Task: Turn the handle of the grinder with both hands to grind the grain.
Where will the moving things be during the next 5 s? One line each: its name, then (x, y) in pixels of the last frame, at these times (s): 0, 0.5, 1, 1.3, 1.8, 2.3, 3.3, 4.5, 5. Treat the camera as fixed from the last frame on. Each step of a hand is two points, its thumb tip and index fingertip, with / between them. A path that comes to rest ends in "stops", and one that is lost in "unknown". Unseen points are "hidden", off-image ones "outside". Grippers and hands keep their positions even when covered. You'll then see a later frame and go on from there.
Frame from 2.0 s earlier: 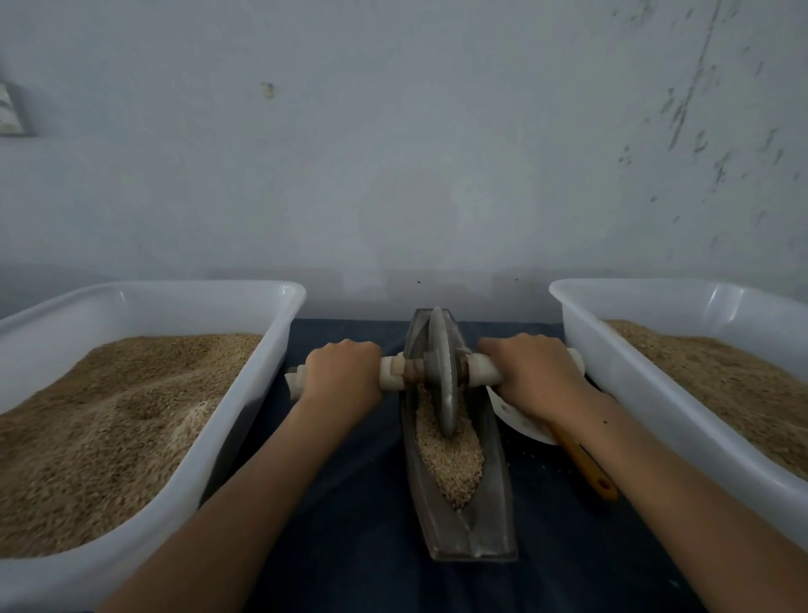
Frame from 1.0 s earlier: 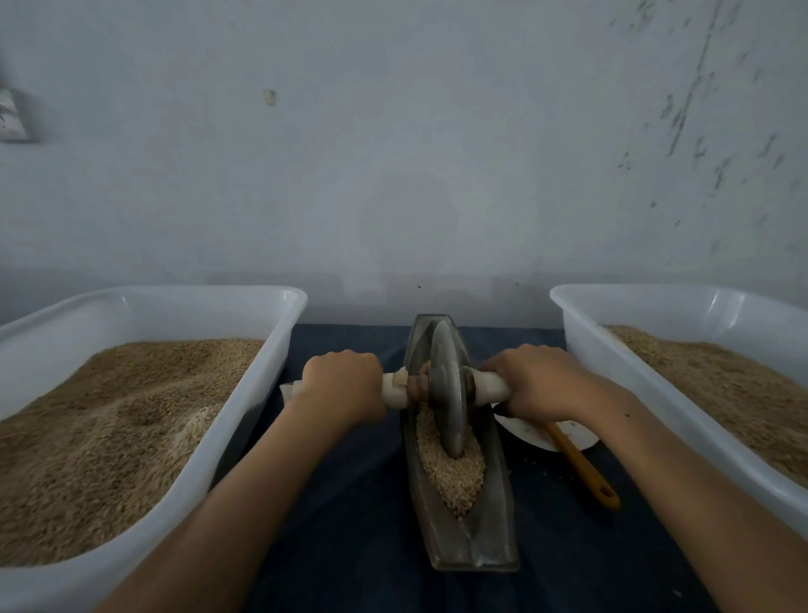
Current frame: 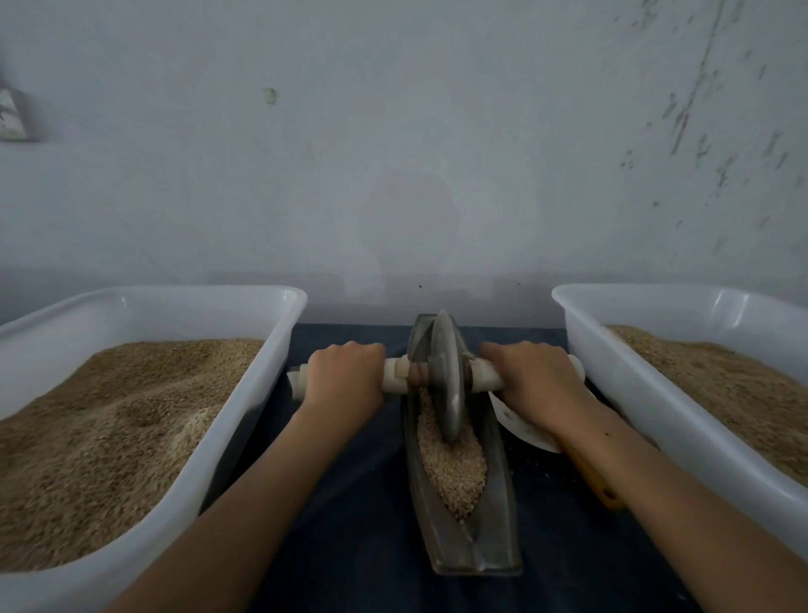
left hand: (380, 370)/(374, 358) (377, 401)/(370, 382) (378, 377)/(372, 366) (374, 401)/(367, 384) (375, 396)/(368, 380) (384, 371)/(377, 358) (376, 395)/(369, 380) (379, 374)/(373, 365) (373, 392)/(366, 380)
right hand: (485, 370)/(482, 365) (487, 402)/(477, 387) (486, 376)/(481, 369) (490, 384)/(479, 377) (491, 388)/(482, 379) (487, 369)/(484, 365) (492, 393)/(481, 381) (489, 368)/(485, 363) (494, 397)/(478, 385)

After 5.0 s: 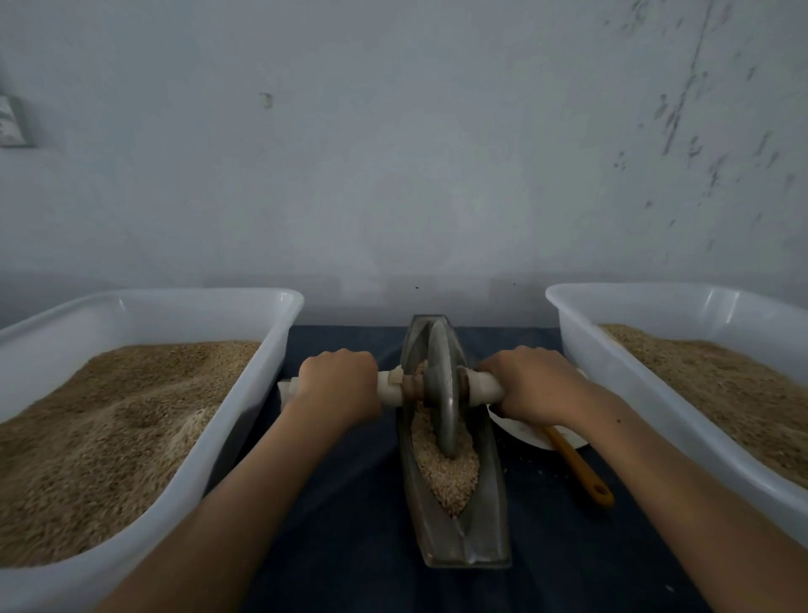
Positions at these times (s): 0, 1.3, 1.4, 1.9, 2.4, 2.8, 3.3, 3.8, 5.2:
left hand: (369, 392)/(362, 381) (371, 397)/(362, 386) (371, 397)/(363, 386) (375, 387)/(366, 377) (377, 376)/(370, 370) (370, 404)/(363, 385) (374, 371)/(368, 363) (371, 386)/(364, 378) (371, 386)/(365, 375)
right hand: (488, 396)/(473, 384) (493, 388)/(480, 378) (493, 394)/(481, 384) (483, 375)/(484, 369) (483, 369)/(481, 362) (492, 409)/(479, 393) (487, 375)/(486, 372) (485, 372)/(478, 362) (491, 383)/(483, 376)

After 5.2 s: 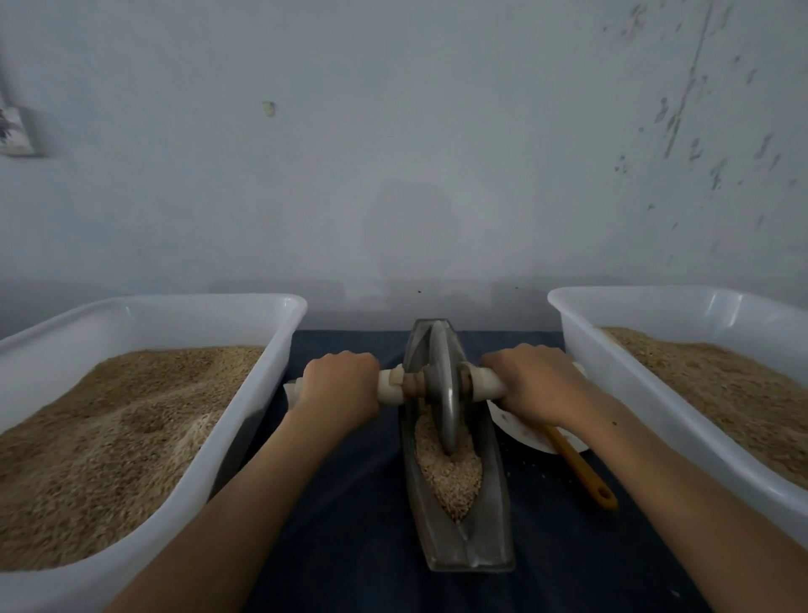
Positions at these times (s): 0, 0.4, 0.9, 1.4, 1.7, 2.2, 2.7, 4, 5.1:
left hand: (374, 390)/(368, 379) (371, 397)/(366, 384) (381, 379)/(371, 370) (374, 397)/(366, 384) (376, 383)/(370, 376) (375, 384)/(370, 373) (371, 418)/(363, 393) (372, 394)/(365, 381) (371, 400)/(366, 386)
right hand: (494, 387)/(486, 380) (496, 397)/(485, 384) (487, 369)/(481, 359) (489, 395)/(480, 383) (487, 369)/(484, 364) (478, 385)/(483, 379) (487, 402)/(480, 384) (486, 386)/(483, 377) (488, 386)/(484, 381)

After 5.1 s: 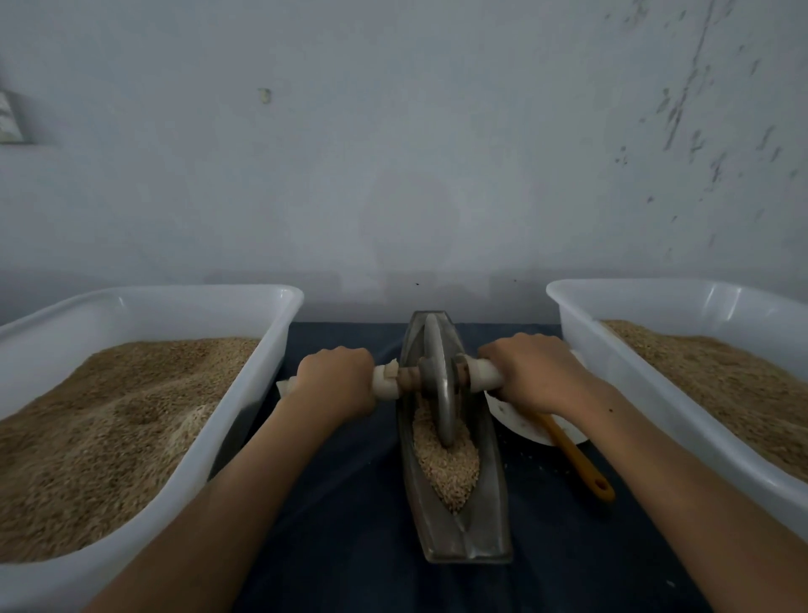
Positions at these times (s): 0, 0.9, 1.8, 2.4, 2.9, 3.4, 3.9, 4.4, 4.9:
left hand: (369, 392)/(363, 377) (379, 368)/(371, 355) (371, 387)/(362, 374) (372, 375)/(366, 364) (368, 388)/(361, 374) (367, 402)/(359, 379) (376, 372)/(368, 363) (368, 385)/(362, 376) (370, 398)/(361, 379)
right hand: (486, 378)/(482, 373) (484, 361)/(481, 357) (484, 368)/(483, 365) (481, 360)/(480, 355) (481, 380)/(482, 373) (488, 394)/(480, 379) (485, 358)/(481, 351) (484, 376)/(480, 368) (492, 399)/(481, 383)

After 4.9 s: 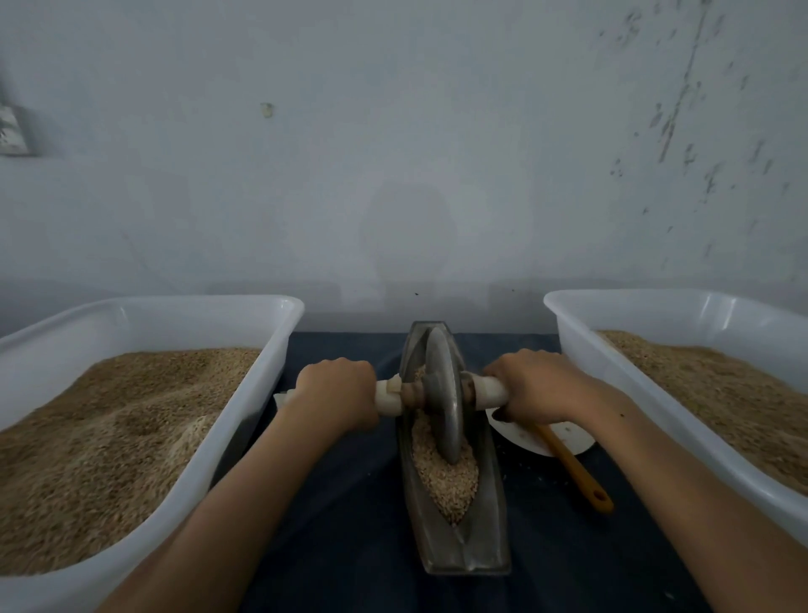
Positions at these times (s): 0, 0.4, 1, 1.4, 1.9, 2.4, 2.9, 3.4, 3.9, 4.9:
metal grinding wheel with white handles: (443, 393) (431, 379) (438, 382) (439, 391) (436, 385) (437, 383) (438, 393) (434, 383) (436, 383) (441, 392)
left hand: (369, 409)/(361, 389) (372, 385)/(365, 381) (371, 385)/(364, 378) (368, 405)/(363, 388) (368, 394)/(366, 383) (370, 385)/(367, 376) (365, 413)/(360, 393) (369, 395)/(365, 382) (372, 386)/(367, 378) (370, 402)/(363, 385)
right hand: (490, 409)/(479, 393) (486, 369)/(480, 365) (485, 376)/(483, 372) (490, 403)/(477, 392) (487, 382)/(484, 376) (486, 382)/(484, 376) (489, 409)/(477, 390) (483, 378)/(477, 370) (483, 377)/(478, 370) (488, 405)/(481, 391)

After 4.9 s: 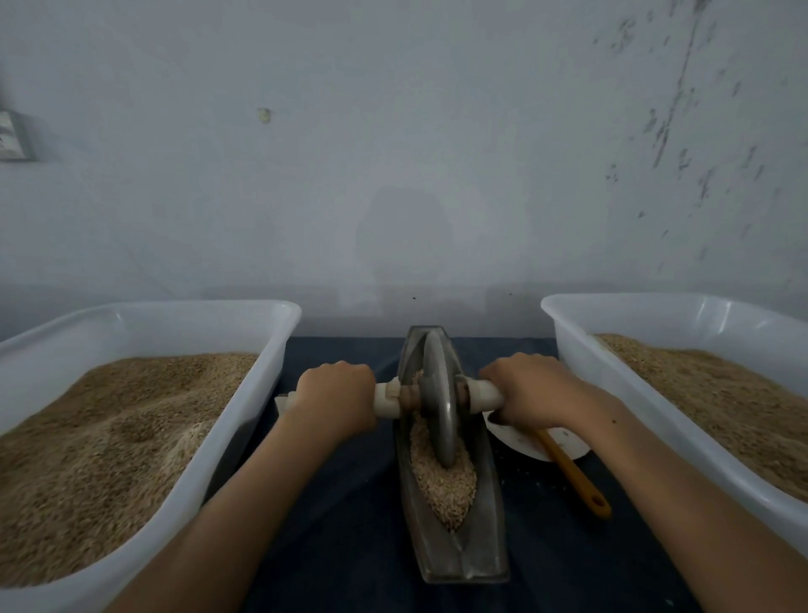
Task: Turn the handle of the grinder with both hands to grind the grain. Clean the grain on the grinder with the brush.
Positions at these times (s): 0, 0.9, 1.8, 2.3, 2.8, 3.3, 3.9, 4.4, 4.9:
metal grinding wheel with white handles: (439, 397) (437, 402) (432, 394) (434, 393) (431, 389) (423, 364) (413, 329) (407, 325) (405, 327)
orange-handled brush: (557, 455) (557, 455) (557, 455) (557, 455) (557, 455) (542, 418) (535, 379) (475, 397) (462, 417)
left hand: (368, 407)/(361, 390) (367, 431)/(361, 404) (371, 418)/(364, 399) (375, 420)/(369, 386) (377, 415)/(371, 399) (383, 408)/(374, 401) (381, 392)/(373, 384) (380, 391)/(376, 379) (382, 392)/(377, 377)
right hand: (487, 410)/(479, 396) (493, 415)/(480, 399) (478, 404)/(472, 376) (517, 403)/(493, 388) (537, 445)/(519, 402) (547, 450)/(508, 387) (518, 383)/(508, 370) (463, 359)/(474, 387) (442, 383)/(464, 398)

